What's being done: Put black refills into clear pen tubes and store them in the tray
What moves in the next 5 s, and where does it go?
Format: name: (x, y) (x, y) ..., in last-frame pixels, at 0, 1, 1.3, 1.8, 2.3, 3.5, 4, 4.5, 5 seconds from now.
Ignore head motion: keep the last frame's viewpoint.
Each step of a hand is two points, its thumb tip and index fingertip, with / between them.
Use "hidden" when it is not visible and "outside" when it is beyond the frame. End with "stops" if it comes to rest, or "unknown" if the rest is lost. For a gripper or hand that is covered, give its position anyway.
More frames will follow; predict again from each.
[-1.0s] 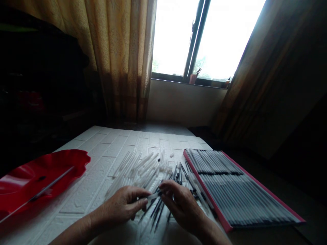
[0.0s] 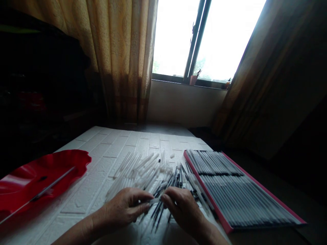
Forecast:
clear pen with black refill: (153, 201) (147, 195) (165, 174) (162, 179) (159, 178) (162, 180) (157, 184) (158, 188) (157, 193)
left hand: (151, 206)/(155, 207) (146, 193)/(145, 192) (133, 172)/(134, 171) (134, 178)/(137, 177) (142, 177)/(140, 174) (141, 177)/(139, 178) (143, 184)/(142, 182) (145, 184)/(143, 189) (146, 185)/(134, 196)
right hand: (162, 196)/(164, 206) (161, 197)/(157, 191) (173, 180)/(171, 180) (172, 182)/(168, 177) (172, 183)/(166, 180) (172, 184)/(166, 183) (171, 186)/(165, 185) (165, 193)/(160, 194) (164, 196)/(160, 202)

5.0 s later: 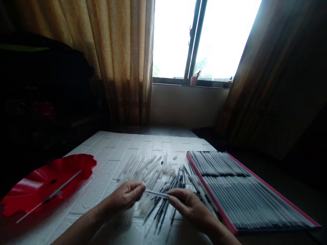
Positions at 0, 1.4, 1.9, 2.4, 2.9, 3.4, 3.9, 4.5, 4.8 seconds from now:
clear pen with black refill: (159, 194) (157, 194) (193, 181) (276, 194) (277, 195) (268, 189) hidden hidden hidden
left hand: (147, 186)/(136, 197) (147, 182)/(139, 194) (146, 182)/(139, 196) (146, 184)/(138, 196) (146, 184)/(139, 196) (145, 181)/(138, 193) (138, 171)/(135, 184) (138, 174)/(135, 186) (139, 176)/(136, 189)
right hand: (166, 198)/(163, 203) (168, 203)/(166, 203) (205, 193)/(202, 195) (282, 196)/(279, 198) (284, 198)/(277, 196) (270, 189)/(264, 188) (215, 163)/(212, 163) (163, 194)/(160, 194) (159, 191)/(159, 196)

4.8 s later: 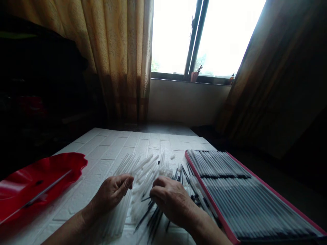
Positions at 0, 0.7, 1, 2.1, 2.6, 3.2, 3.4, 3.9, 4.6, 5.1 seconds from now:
clear pen tube: hidden hidden (134, 199) (138, 186) (141, 192) (137, 186) (137, 186) (143, 192) (144, 193) (146, 195)
black pen refill: (152, 197) (179, 162) (180, 163) (174, 174) (171, 178) hidden hidden hidden hidden hidden
left hand: (133, 179)/(128, 192) (140, 204)/(139, 203) (138, 199)/(137, 201) (139, 188)/(144, 185) (144, 193)/(149, 189) (139, 190)/(144, 185) (140, 191)/(144, 185) (144, 198)/(150, 190) (145, 201)/(152, 191) (146, 201)/(153, 192)
right hand: (154, 195)/(154, 200) (175, 165)/(176, 164) (175, 166)/(177, 166) (173, 178)/(170, 176) (168, 182)/(165, 180) (170, 183)/(163, 180) (182, 195)/(180, 203) (180, 205)/(175, 204) (166, 204)/(158, 206) (160, 200)/(157, 198)

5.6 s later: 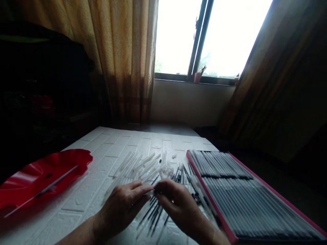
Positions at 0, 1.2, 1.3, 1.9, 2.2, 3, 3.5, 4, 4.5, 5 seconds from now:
clear pen tube: (147, 191) (146, 194) (146, 193) (147, 197) (147, 194) (148, 197) (149, 198) (153, 194) (155, 190) (156, 189)
left hand: (147, 196)/(154, 189) (149, 197)/(154, 195) (148, 196)/(154, 194) (149, 199)/(154, 198) (148, 198)/(153, 196) (150, 201)/(153, 200) (150, 203)/(154, 197) (146, 196)/(145, 195) (145, 191)/(143, 193) (144, 192)/(146, 187)
right hand: (158, 194)/(155, 197) (156, 193)/(158, 199) (158, 195)/(155, 194) (156, 195)/(161, 204) (158, 195)/(159, 201) (156, 198)/(162, 203) (159, 198)/(166, 209) (166, 192)/(171, 213) (169, 191)/(171, 206) (169, 195)/(168, 202)

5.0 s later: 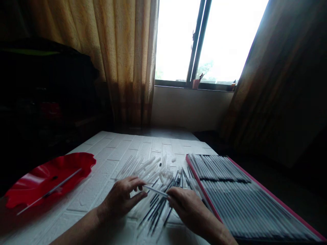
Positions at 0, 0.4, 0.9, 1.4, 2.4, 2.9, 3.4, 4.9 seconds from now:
clear pen tube: (156, 191) (179, 170) (181, 169) (176, 178) (159, 197) (158, 201) (161, 197) hidden
left hand: (145, 193)/(146, 189) (140, 175)/(141, 176) (166, 172)/(165, 170) (155, 175)/(156, 173) (152, 196)/(154, 199) (154, 199)/(155, 204) (155, 192)/(156, 192) (144, 180)/(148, 178)
right hand: (168, 196)/(168, 204) (186, 181)/(181, 174) (187, 176)/(181, 171) (180, 182)/(174, 178) (167, 201)/(162, 204) (166, 204)/(165, 216) (172, 200)/(170, 202) (198, 183)/(194, 181)

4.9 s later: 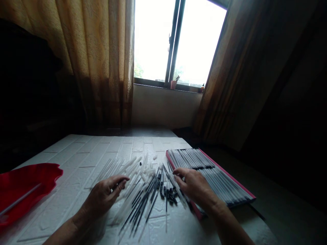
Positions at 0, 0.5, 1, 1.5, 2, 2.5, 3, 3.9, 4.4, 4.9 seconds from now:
clear pen tube: hidden hidden (131, 180) (156, 159) (158, 160) (160, 158) (165, 156) (163, 157) (161, 159) (157, 162)
left hand: (125, 183)/(128, 181) (117, 176)/(123, 170) (119, 178)/(125, 172) (130, 195)/(129, 195) (131, 201)/(132, 198) (130, 201)/(130, 199) (125, 190)/(122, 194) (122, 197)/(122, 196) (123, 185)/(123, 185) (124, 186)/(125, 184)
right hand: (176, 176)/(173, 175) (146, 174)/(140, 172) (132, 185)/(127, 185) (157, 163)/(154, 159) (160, 163)/(157, 159) (162, 162)/(159, 160) (166, 159)/(164, 159) (165, 160)/(163, 160) (162, 162)/(160, 161) (160, 164)/(157, 165)

